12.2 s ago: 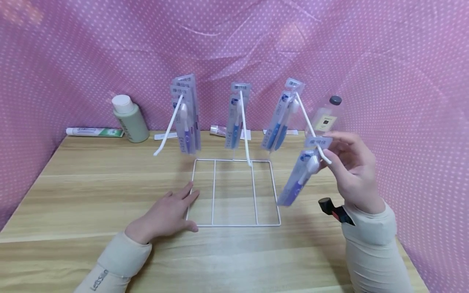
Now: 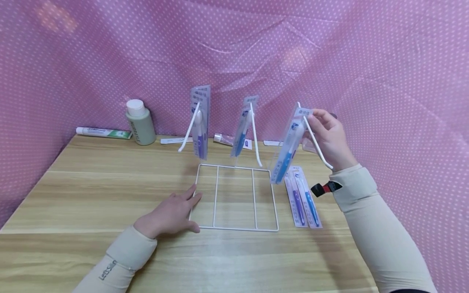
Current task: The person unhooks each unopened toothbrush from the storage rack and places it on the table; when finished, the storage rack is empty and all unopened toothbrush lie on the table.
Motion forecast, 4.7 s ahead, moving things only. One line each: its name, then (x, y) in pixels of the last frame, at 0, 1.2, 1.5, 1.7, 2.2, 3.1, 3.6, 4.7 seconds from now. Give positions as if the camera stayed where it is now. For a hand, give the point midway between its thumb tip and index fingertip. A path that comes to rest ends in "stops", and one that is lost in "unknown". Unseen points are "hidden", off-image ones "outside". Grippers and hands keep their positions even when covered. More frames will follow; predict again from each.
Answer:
packaged blue toothbrush: (291, 146) (317, 199) (329, 200) (341, 195) (340, 185) (320, 196) (319, 197) (322, 210)
right hand: (303, 117) (330, 168) (343, 165) (354, 156) (334, 145) (310, 167) (308, 169) (278, 148)

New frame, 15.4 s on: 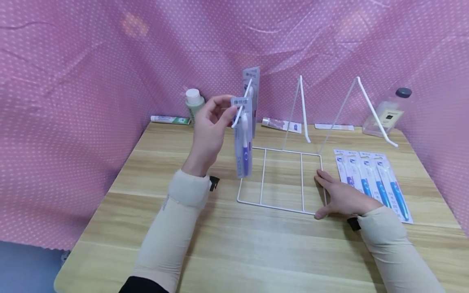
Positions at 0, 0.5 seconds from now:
packaged purple toothbrush: (243, 139) (237, 160)
left hand: (232, 104) (222, 127)

